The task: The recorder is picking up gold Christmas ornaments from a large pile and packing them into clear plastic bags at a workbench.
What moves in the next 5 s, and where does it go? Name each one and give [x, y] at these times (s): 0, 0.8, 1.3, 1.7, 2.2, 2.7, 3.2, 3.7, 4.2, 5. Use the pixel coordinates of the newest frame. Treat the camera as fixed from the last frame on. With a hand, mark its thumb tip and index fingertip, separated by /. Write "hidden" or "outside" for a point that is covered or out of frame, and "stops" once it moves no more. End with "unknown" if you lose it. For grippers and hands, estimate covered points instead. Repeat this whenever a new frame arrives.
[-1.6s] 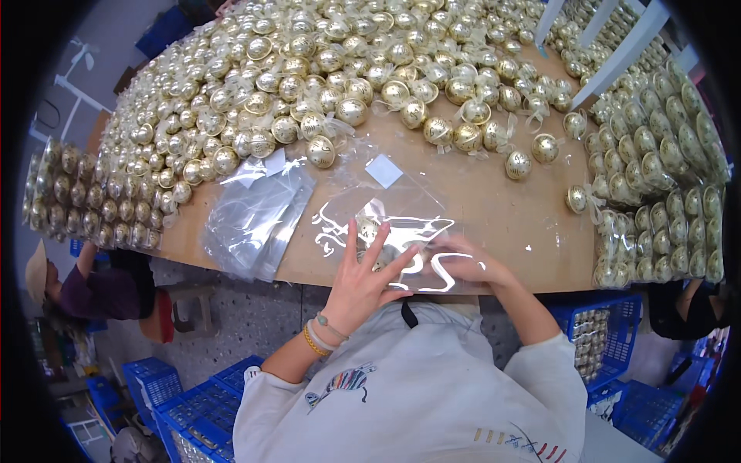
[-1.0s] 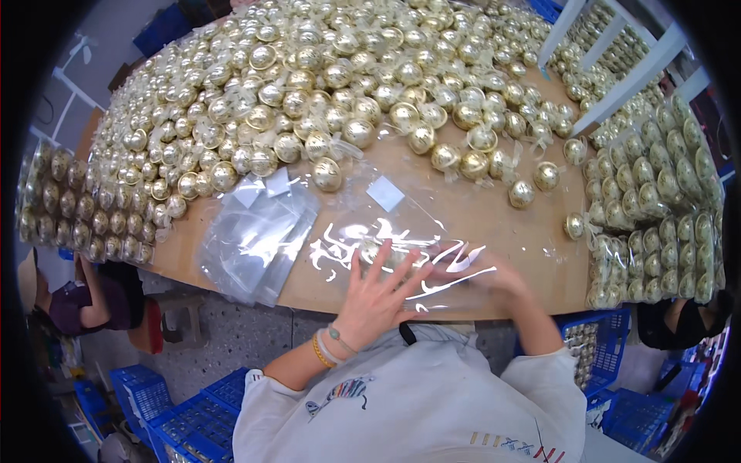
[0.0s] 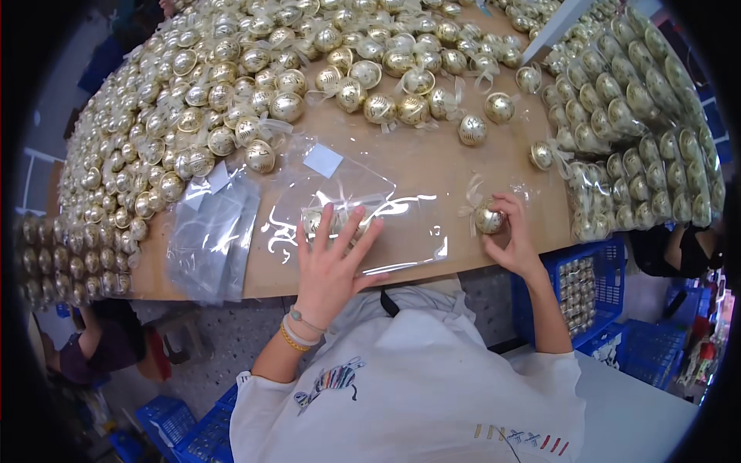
gold ball ornament: [490, 218] [382, 254] hidden hidden hidden hidden hidden hidden hidden hidden
gold ball ornament: [442, 102] [442, 102] [442, 102] [442, 102] [442, 102] [474, 186] [490, 192] [462, 208] [391, 223] [393, 223]
gold ball ornament: [418, 81] [418, 81] [418, 81] [418, 81] [418, 81] [418, 81] [418, 81] [418, 81] [418, 81] [430, 242]
right hand: [479, 237]/[491, 203] [406, 254]/[393, 246] [423, 123]/[413, 94] [526, 89]/[531, 88] [455, 99]/[472, 81] [466, 208]/[472, 169] [505, 189]/[507, 174] [470, 230]/[465, 192] [442, 110]/[436, 87] [449, 257]/[433, 225]

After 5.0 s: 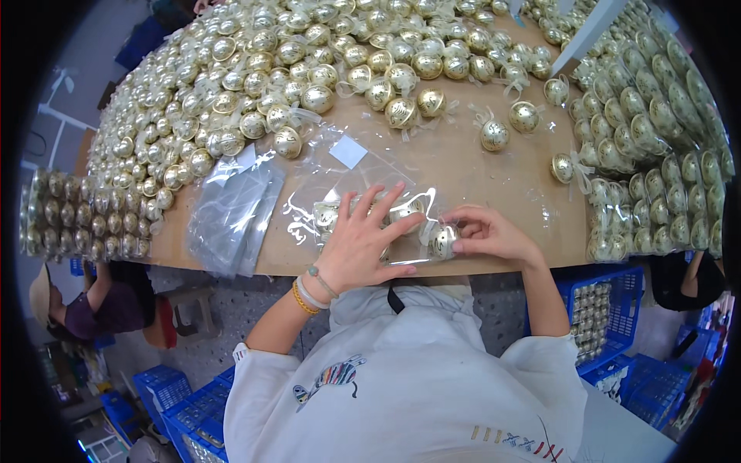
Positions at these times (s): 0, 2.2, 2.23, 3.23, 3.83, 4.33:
clear plastic box: [384, 229] [401, 219] [402, 218] [390, 240] [426, 215] hidden
clear plastic box: [338, 183] [338, 183] [338, 183] [338, 183] [338, 183] [363, 214]
gold ball ornament: [440, 240] [376, 226] [377, 225] hidden hidden hidden
left hand: [413, 268]/[422, 217] [363, 279]/[327, 225] [368, 280]/[334, 229] [386, 221]/[377, 206] [418, 233]/[412, 204] [378, 255]/[367, 209]
right hand: [457, 256]/[445, 224] [426, 259]/[460, 219] [426, 259]/[456, 220] [428, 242]/[422, 231] [369, 252]/[445, 215] [580, 199]/[586, 183]

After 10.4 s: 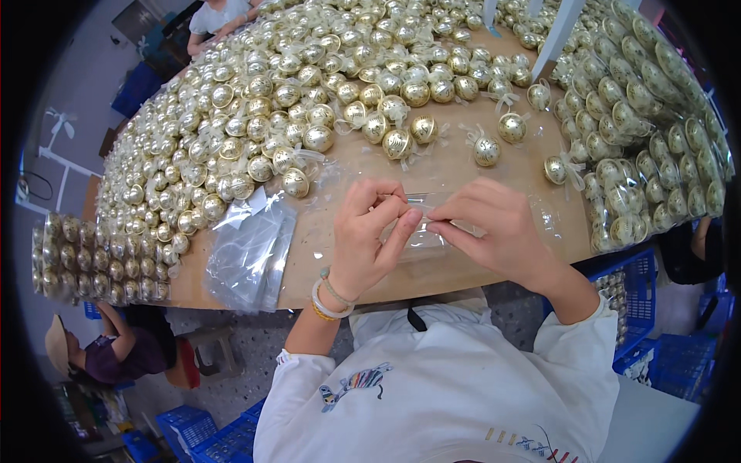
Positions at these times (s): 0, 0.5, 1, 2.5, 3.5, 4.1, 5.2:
clear plastic box: [421, 225] [415, 232] [428, 251] [407, 267] [408, 264] [394, 267] [388, 228]
gold ball ornament: [485, 152] [485, 152] [485, 152] [413, 267] [359, 253] hidden hidden
gold ball ornament: [556, 169] [556, 169] [556, 169] [556, 169] [432, 265] hidden [352, 243]
bunch of gold ornaments: hidden hidden hidden hidden hidden [312, 74] [377, 115]
left hand: [415, 212]/[407, 219] [386, 214]/[383, 201] [420, 289]/[419, 259] [385, 303]/[368, 244] [390, 304]/[364, 240] [400, 320]/[373, 253] [346, 60]/[329, 54]
right hand: [438, 228]/[436, 215] [435, 231]/[433, 216] [452, 276]/[443, 250] [427, 288]/[409, 259] [449, 281]/[430, 251] [465, 139]/[456, 137] [386, 55]/[385, 36]

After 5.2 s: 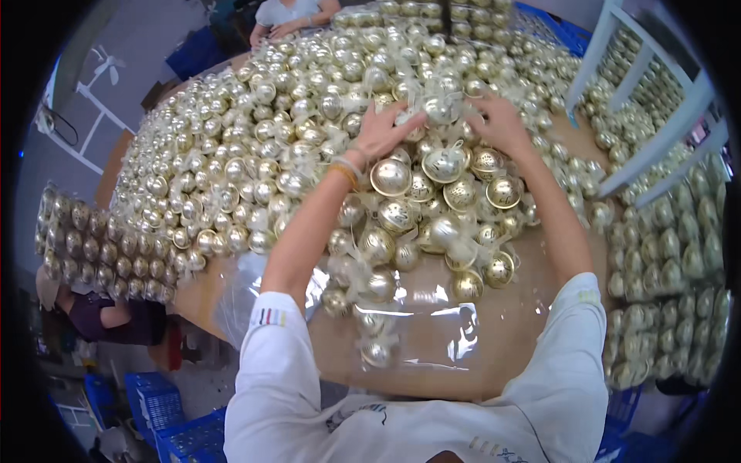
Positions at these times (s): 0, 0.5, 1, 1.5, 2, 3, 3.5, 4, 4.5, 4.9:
clear plastic box: [417, 338] [417, 338] [417, 363] [414, 364] [420, 366] [413, 360] stops
gold ball ornament: [377, 351] [377, 351] [385, 367] [391, 380] hidden hidden hidden hidden hidden hidden
bunch of gold ornaments: [434, 185] [452, 233] [434, 226] stops
gold ball ornament: hidden [508, 327] [498, 345] [488, 361] [408, 349] [404, 343] [406, 345] hidden hidden hidden
gold ball ornament: hidden hidden [411, 279] [411, 279] [411, 279] [411, 279] [414, 276] [419, 372] hidden hidden
left hand: [422, 123]/[403, 102] [402, 282]/[413, 244] [393, 386]/[408, 362] [395, 388]/[407, 355] [408, 391]/[419, 358] [408, 396]/[420, 353] [406, 395]/[424, 355] [406, 393]/[432, 367] [405, 392]/[426, 370] [402, 395]/[426, 373]
right hand: [465, 127]/[468, 102] [505, 273]/[501, 251] [491, 301]/[504, 288] [484, 377]/[495, 348] [489, 317]/[489, 312] [411, 362]/[419, 329] [421, 291]/[419, 256] [431, 382]/[428, 348] [565, 221]/[568, 214] [519, 163]/[525, 155]

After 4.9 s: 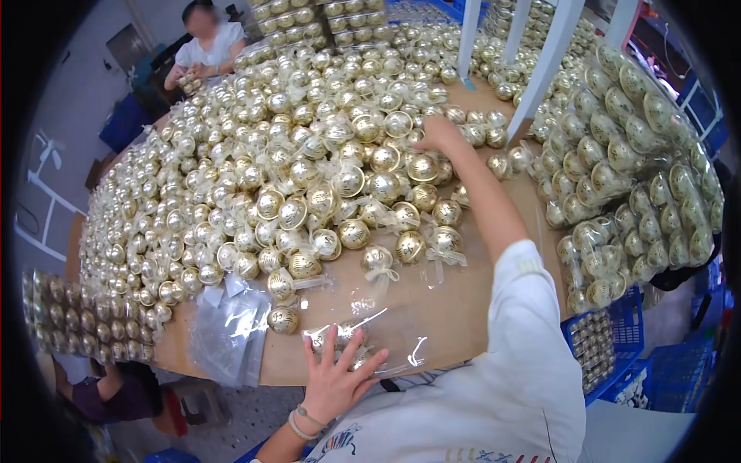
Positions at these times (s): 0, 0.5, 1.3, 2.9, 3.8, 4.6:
gold ball ornament: hidden [460, 286] [509, 253] [381, 324] stops
gold ball ornament: hidden hidden hidden hidden [430, 149] [410, 341]
left hand: [374, 383]/[385, 353] [371, 379]/[383, 351] [371, 375]/[383, 349] [383, 368]/[387, 329] [391, 368]/[393, 327] [389, 374]/[393, 326]
right hand: [420, 139]/[424, 130] [465, 261]/[483, 225] [493, 275]/[519, 242] [420, 333]/[407, 309] [446, 175]/[432, 155] [425, 357]/[409, 330]

